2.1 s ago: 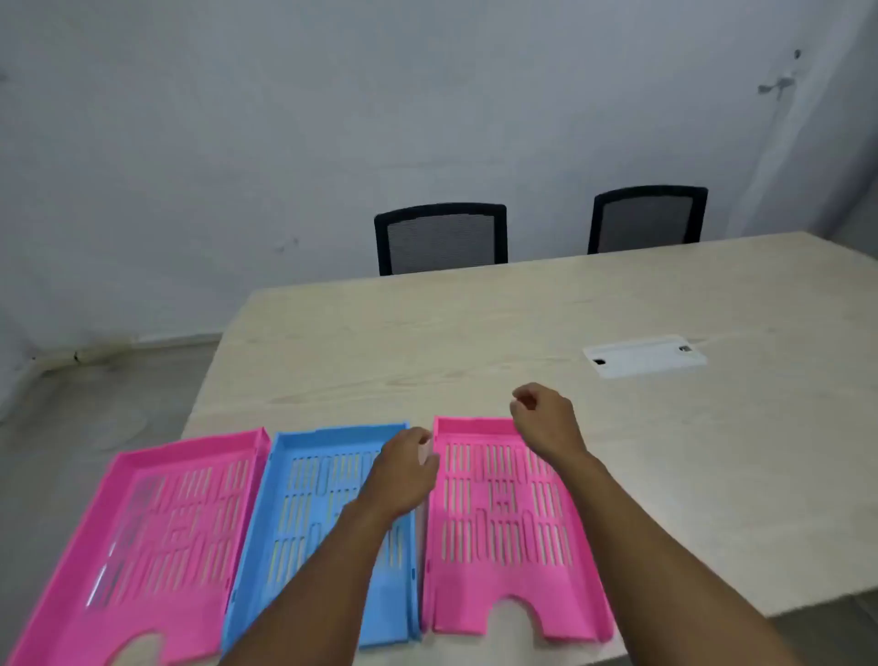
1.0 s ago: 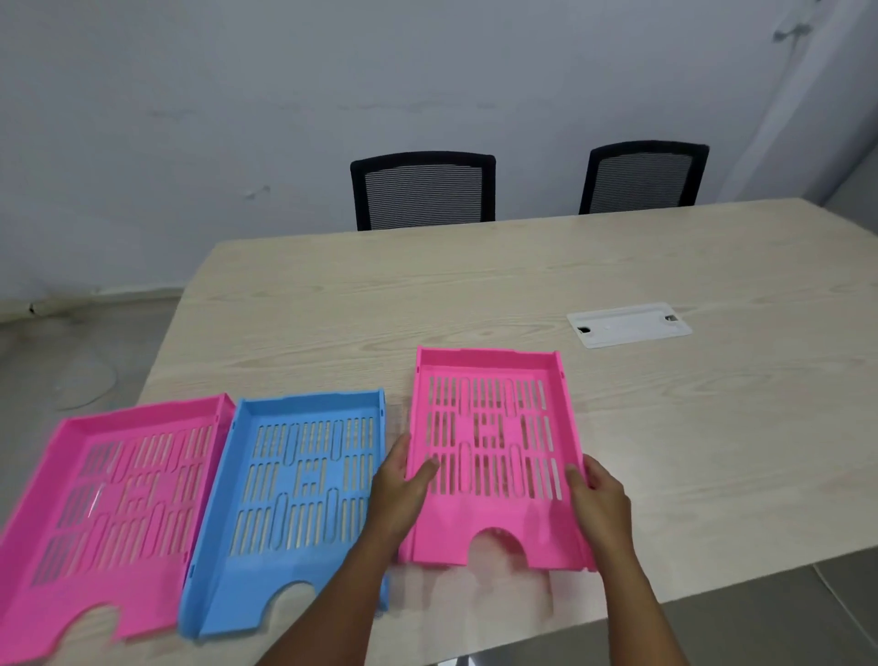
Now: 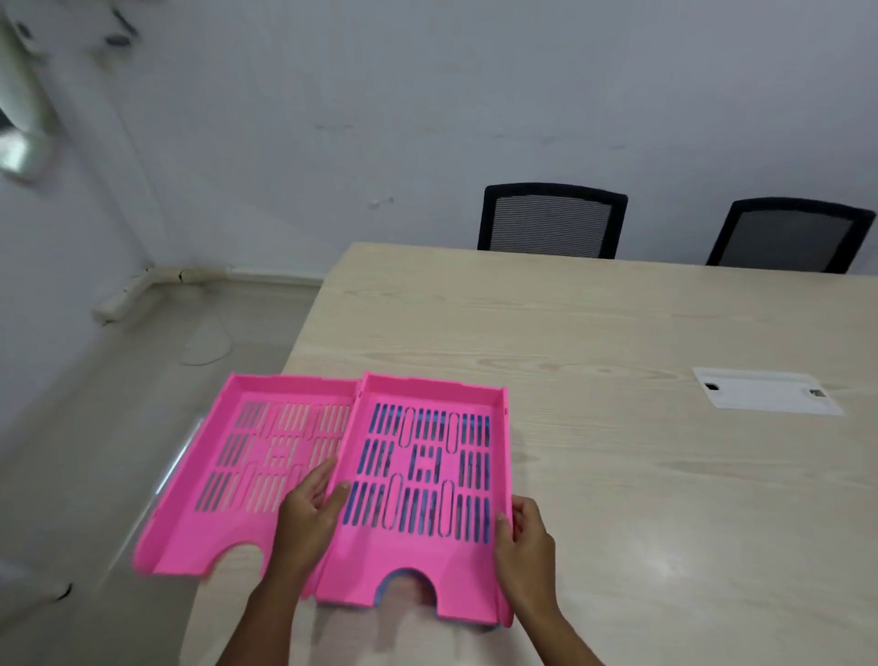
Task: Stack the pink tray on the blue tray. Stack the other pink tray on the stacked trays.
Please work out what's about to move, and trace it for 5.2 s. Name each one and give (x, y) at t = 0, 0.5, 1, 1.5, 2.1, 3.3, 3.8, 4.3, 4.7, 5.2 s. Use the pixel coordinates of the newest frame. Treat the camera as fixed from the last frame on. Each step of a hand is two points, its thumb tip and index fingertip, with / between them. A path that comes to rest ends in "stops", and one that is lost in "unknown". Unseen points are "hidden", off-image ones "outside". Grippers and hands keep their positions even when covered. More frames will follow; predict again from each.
pink plastic tray: (423, 489) (423, 483) (464, 477) (468, 478) (473, 484) stops
pink plastic tray: (263, 471) (263, 471) (263, 471) (263, 471) (263, 471) (263, 449) (412, 419) (478, 461) stops
left hand: (348, 489)/(337, 458) (355, 486)/(344, 453) (409, 495)/(380, 448) (404, 485)/(386, 447) (230, 495)/(220, 465) (164, 505)/(148, 505) (321, 475)/(300, 480) (399, 496)/(390, 468) (401, 492)/(399, 465) (393, 462)/(408, 455)
right hand: (504, 516)/(499, 509) (504, 512)/(501, 504) (551, 501)/(540, 482) (544, 471)/(552, 446) (341, 465)/(349, 435) (337, 458)/(340, 421) (495, 439)/(508, 399) (563, 464)/(556, 425) (564, 475)/(555, 434) (566, 462)/(547, 432)

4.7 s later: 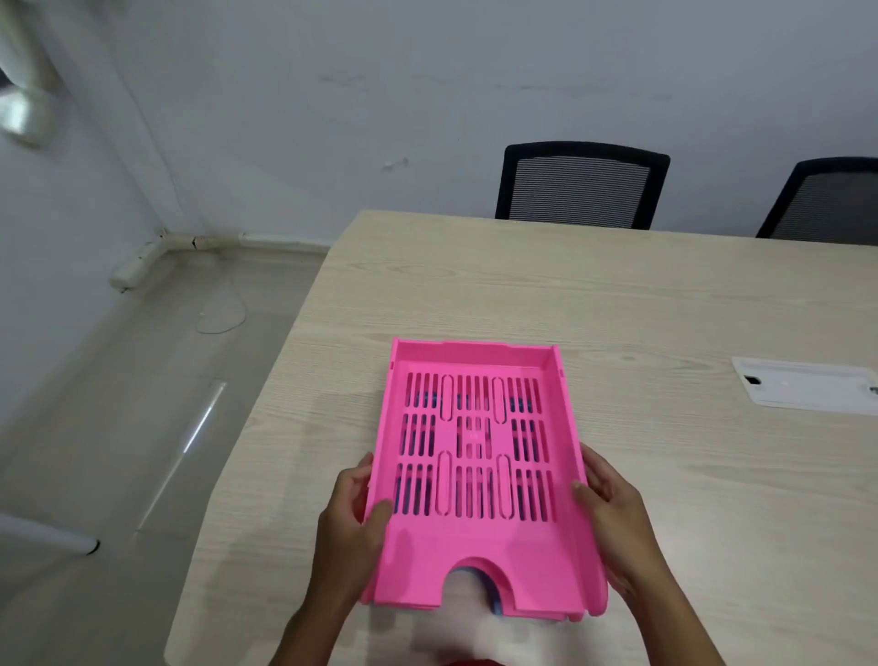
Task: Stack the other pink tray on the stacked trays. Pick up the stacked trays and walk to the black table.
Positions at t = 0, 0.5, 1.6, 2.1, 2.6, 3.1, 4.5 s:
pink plastic tray: (476, 483) (476, 483) (477, 473) (445, 483) (343, 522) (120, 608) outside
blue plastic tray: hidden hidden (476, 483) (448, 492) (350, 526) (141, 604) outside
pink plastic tray: (475, 467) (473, 469) (477, 461) (442, 473) (333, 515) (90, 612) outside
left hand: (389, 502)/(387, 473) (381, 469)/(400, 458) (401, 472)/(397, 447) (366, 515)/(366, 489) (242, 604)/(251, 563) outside outside
right hand: (574, 490)/(566, 442) (577, 476)/(557, 441) (561, 471)/(535, 476) (521, 473)/(502, 474) (406, 493)/(401, 499) (144, 568)/(182, 555) outside

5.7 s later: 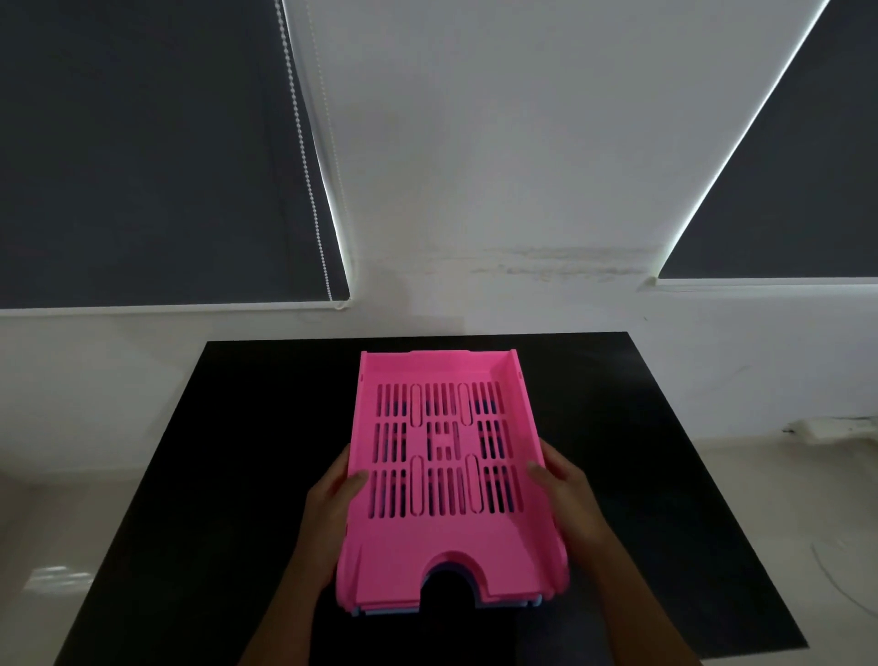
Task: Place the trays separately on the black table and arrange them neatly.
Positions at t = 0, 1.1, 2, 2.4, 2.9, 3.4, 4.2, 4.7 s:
pink plastic tray: (443, 479) (446, 472) (446, 472) (446, 472) (446, 472) (442, 479) (333, 473) (258, 495)
pink plastic tray: (443, 470) (637, 442) (616, 474) (621, 470) (610, 467) stops
left hand: (374, 470)/(366, 439) (611, 421)/(564, 402) (587, 472)/(567, 450) (590, 454)/(564, 421) (464, 439)/(457, 410) (381, 473)/(376, 443) (244, 466)/(256, 453) (156, 487)/(167, 478)
right hand: (526, 463)/(515, 440) (739, 433)/(720, 412) (706, 455)/(691, 442) (706, 436)/(687, 428) (577, 430)/(571, 412) (526, 459)/(520, 434) (396, 449)/(388, 433) (307, 473)/(303, 453)

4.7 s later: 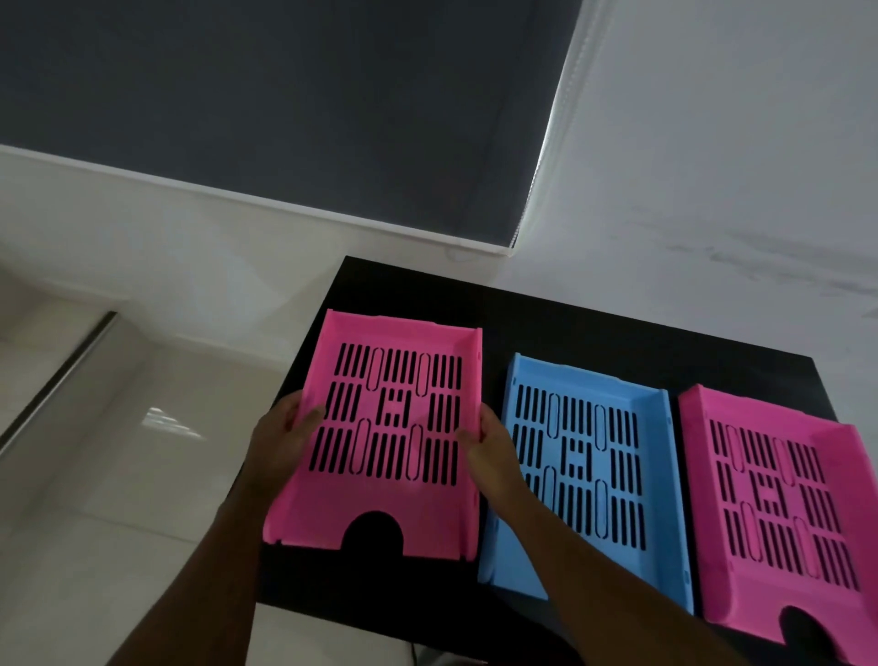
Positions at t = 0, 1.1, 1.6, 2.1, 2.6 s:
blue plastic tray: (579, 478) (580, 482) (582, 483) (580, 481) (585, 443)
left hand: (321, 405)/(326, 397) (506, 480)/(467, 425) (514, 489)/(487, 440) (517, 489)/(500, 445) (522, 447)/(507, 407)
right hand: (460, 431)/(455, 407) (665, 479)/(667, 458) (689, 532)/(695, 517) (692, 532)/(680, 525) (689, 484)/(680, 496)

